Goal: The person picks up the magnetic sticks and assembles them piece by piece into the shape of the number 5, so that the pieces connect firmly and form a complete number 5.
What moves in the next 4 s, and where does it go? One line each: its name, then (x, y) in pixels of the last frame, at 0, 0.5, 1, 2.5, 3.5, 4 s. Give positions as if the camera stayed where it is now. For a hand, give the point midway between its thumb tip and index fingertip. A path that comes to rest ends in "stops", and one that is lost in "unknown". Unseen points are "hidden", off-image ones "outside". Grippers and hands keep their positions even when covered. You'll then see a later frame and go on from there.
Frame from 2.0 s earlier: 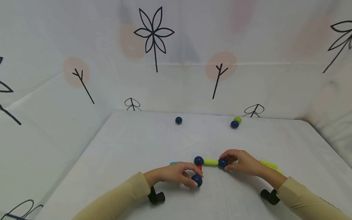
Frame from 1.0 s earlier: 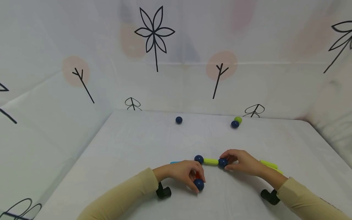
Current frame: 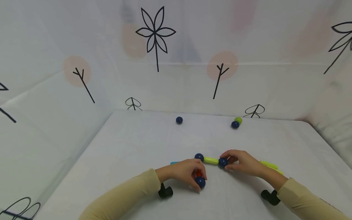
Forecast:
lime green magnetic stick: (269, 165) (269, 165) (269, 165) (269, 165) (267, 163) (259, 162)
left hand: (207, 186) (204, 172) (206, 158) stops
right hand: (227, 165) (229, 163) (235, 162) (270, 166) (273, 163) (266, 162)

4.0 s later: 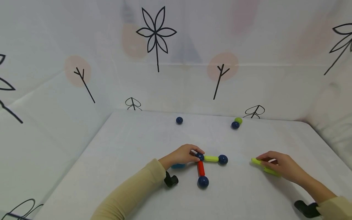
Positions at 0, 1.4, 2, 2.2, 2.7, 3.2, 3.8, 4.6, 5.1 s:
lime green magnetic stick: (260, 163) (233, 172) (221, 178) (219, 181) (216, 183) stops
left hand: (207, 158) (207, 158) (207, 158) (207, 158) (207, 158) (207, 157) (207, 180) stops
right hand: (266, 163) (237, 172) (225, 178) (222, 181) (220, 184) (220, 185) (220, 185) (229, 163) (235, 146)

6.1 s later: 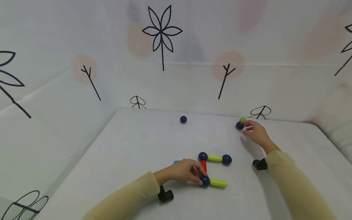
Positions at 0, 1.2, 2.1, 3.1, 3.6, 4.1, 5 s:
dark blue magnetic ball: (205, 181) (205, 181) (205, 181) (205, 182) (205, 181) (206, 181) (205, 173)
lime green magnetic stick: (218, 183) (218, 183) (218, 183) (218, 183) (218, 183) (218, 183) (218, 175)
dark blue magnetic ball: (240, 125) (239, 133) (233, 152) (237, 169) (233, 180) (233, 184) (231, 176)
left hand: (209, 182) (209, 181) (209, 181) (209, 182) (210, 182) (210, 181) (211, 174)
right hand: (249, 127) (244, 134) (237, 155) (240, 173) (236, 184) (235, 187) (235, 178)

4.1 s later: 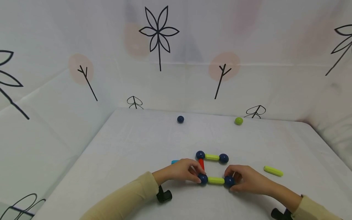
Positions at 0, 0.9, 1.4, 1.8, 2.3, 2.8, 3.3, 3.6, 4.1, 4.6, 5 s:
dark blue magnetic ball: (203, 180) (203, 172) stops
lime green magnetic stick: (216, 181) (215, 173) stops
dark blue magnetic ball: (229, 182) (228, 174) stops
lime green magnetic stick: (273, 171) (273, 171) (273, 171) (273, 171) (273, 171) (274, 171) (268, 175) (260, 178) (246, 182) (237, 187) (231, 188)
left hand: (207, 180) (208, 173) stops
right hand: (232, 185) (232, 176) (242, 175) (253, 173) (270, 172) (276, 171) (270, 173) (262, 175) (248, 180) (239, 179) (233, 179)

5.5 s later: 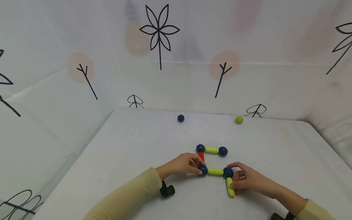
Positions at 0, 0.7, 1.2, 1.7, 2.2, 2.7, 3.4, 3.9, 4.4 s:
lime green magnetic ball: (239, 120) (239, 120) (239, 120) (239, 120) (239, 120) (239, 120) (230, 128) (224, 134) (228, 139)
right hand: (235, 177) (241, 166) (242, 155) (243, 147) (242, 135) (247, 123) (237, 127) (226, 135) (229, 140)

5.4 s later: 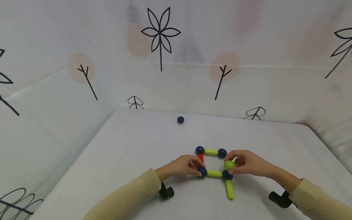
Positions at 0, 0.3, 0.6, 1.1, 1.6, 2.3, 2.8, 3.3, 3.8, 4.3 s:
lime green magnetic ball: (229, 166) (230, 179) (232, 197) (233, 206) (233, 203) stops
light blue magnetic stick: hidden hidden hidden hidden hidden hidden (181, 160) (178, 162) (178, 163) (185, 170)
left hand: (208, 173) (208, 173) (208, 173) (208, 173) (208, 173) (203, 168) (192, 161) (184, 164) (183, 165) (189, 172)
right hand: (232, 167) (233, 181) (235, 197) (237, 205) (236, 206) (236, 201) (235, 190) stops

